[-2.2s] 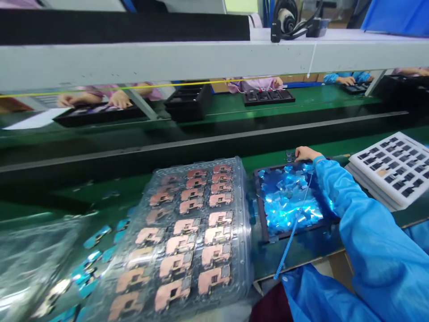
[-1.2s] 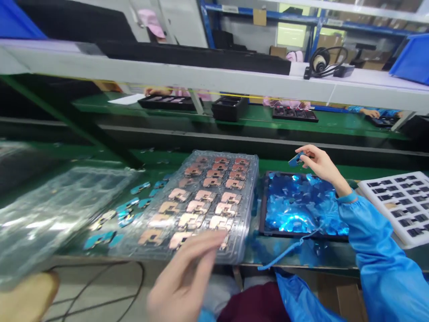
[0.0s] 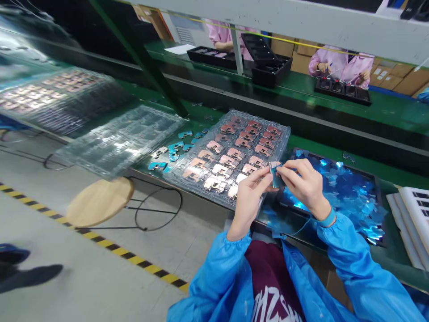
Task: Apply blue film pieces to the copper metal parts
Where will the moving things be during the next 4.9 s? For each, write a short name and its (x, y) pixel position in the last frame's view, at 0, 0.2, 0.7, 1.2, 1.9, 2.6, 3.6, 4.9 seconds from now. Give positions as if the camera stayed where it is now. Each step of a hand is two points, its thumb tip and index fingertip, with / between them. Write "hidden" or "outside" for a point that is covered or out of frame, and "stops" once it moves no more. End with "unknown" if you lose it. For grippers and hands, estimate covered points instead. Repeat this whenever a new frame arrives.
copper metal part: (275, 174) (267, 167) (239, 154) (256, 164) (274, 178) (280, 179) (280, 181) (291, 180)
left hand: (274, 174)/(272, 169) (269, 171)/(265, 168) (240, 153)/(235, 150) (260, 171)/(254, 156) (273, 184)/(276, 164) (283, 186)/(282, 168) (276, 189)/(284, 168) (290, 188)/(290, 180)
right hand: (283, 172)/(275, 172) (287, 183)/(278, 183) (321, 174)/(319, 173) (309, 176)/(306, 168) (282, 175)/(280, 176) (287, 176)/(287, 178) (286, 192)/(280, 194) (284, 187)/(287, 180)

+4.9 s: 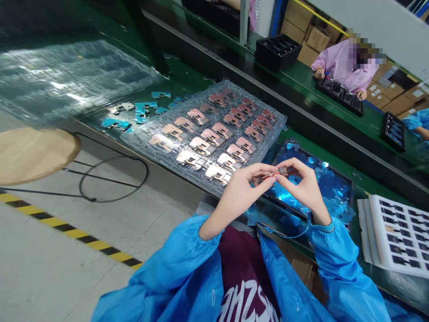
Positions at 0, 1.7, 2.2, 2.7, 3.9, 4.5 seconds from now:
copper metal part: (280, 171) hidden (226, 98) stops
copper metal part: hidden hidden hidden (339, 135) (277, 176) (278, 177)
blue film piece: hidden hidden hidden (338, 135) (277, 177) (283, 182)
right hand: (272, 176)/(275, 171) (357, 177)/(357, 177) unknown

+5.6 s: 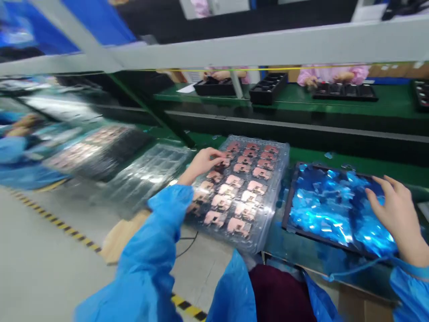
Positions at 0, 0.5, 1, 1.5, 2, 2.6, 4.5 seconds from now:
copper metal part: hidden (347, 167) (339, 150) (281, 199) (287, 206) (255, 197) hidden
right hand: (364, 187)/(366, 172) (348, 159)/(354, 161) (341, 154)/(337, 149) (286, 189)/(288, 193) (290, 199)/(283, 199) (307, 215)/(303, 220) (334, 147)/(344, 123)

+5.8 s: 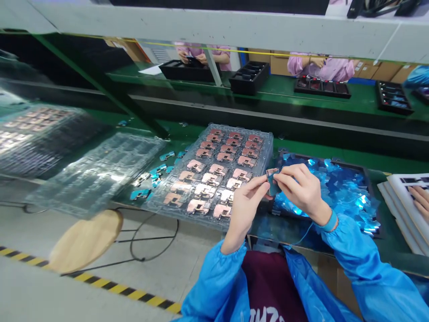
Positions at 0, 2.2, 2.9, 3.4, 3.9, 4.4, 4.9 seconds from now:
copper metal part: (272, 180) (186, 175) stops
copper metal part: hidden (342, 143) (254, 180) (254, 183) (252, 181) (253, 179) (234, 179)
left hand: (272, 183)/(271, 176) (200, 199)/(204, 185) (258, 185)/(258, 180) (253, 187)/(260, 185) (253, 190)/(253, 180) (251, 189)/(249, 182) (231, 179)/(229, 176)
right hand: (279, 179)/(270, 179) (336, 146)/(349, 132) (255, 181)/(257, 176) (261, 181)/(259, 180) (261, 180)/(252, 178) (263, 191)/(254, 191) (273, 202)/(264, 206)

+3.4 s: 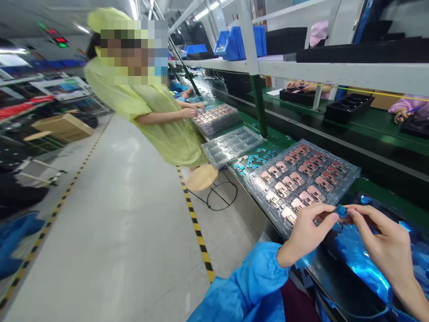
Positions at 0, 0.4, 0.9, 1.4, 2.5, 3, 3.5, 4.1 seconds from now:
copper metal part: (340, 212) (339, 209) (341, 208) (321, 198) (279, 182) (267, 177) stops
copper metal part: hidden hidden hidden hidden hidden hidden (410, 194) (332, 208)
left hand: (343, 216)/(345, 217) (340, 218)/(336, 208) (338, 217)/(331, 208) (322, 197)/(315, 192) unknown
right hand: (350, 215)/(346, 212) (349, 213)/(344, 207) (350, 227)/(340, 220) (359, 245)/(349, 242) outside (408, 223)/outside (406, 203)/(428, 179) (347, 208)/(347, 205)

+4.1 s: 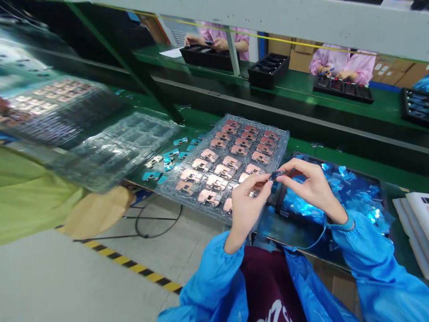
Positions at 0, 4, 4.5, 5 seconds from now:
copper metal part: (275, 176) (181, 186) stops
clear plastic tray: (117, 150) (99, 143) (90, 143) (63, 127)
left hand: (271, 182)/(272, 178) (65, 160)/(64, 160) (41, 175)/(40, 169) (87, 221)/(71, 202)

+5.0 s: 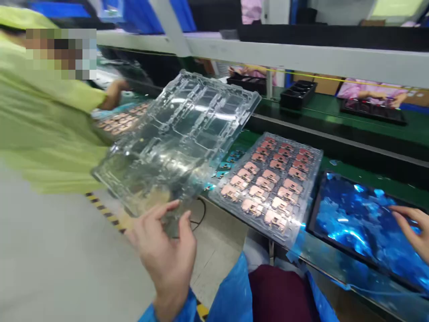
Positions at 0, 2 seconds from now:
clear plastic tray: (180, 143) (275, 178)

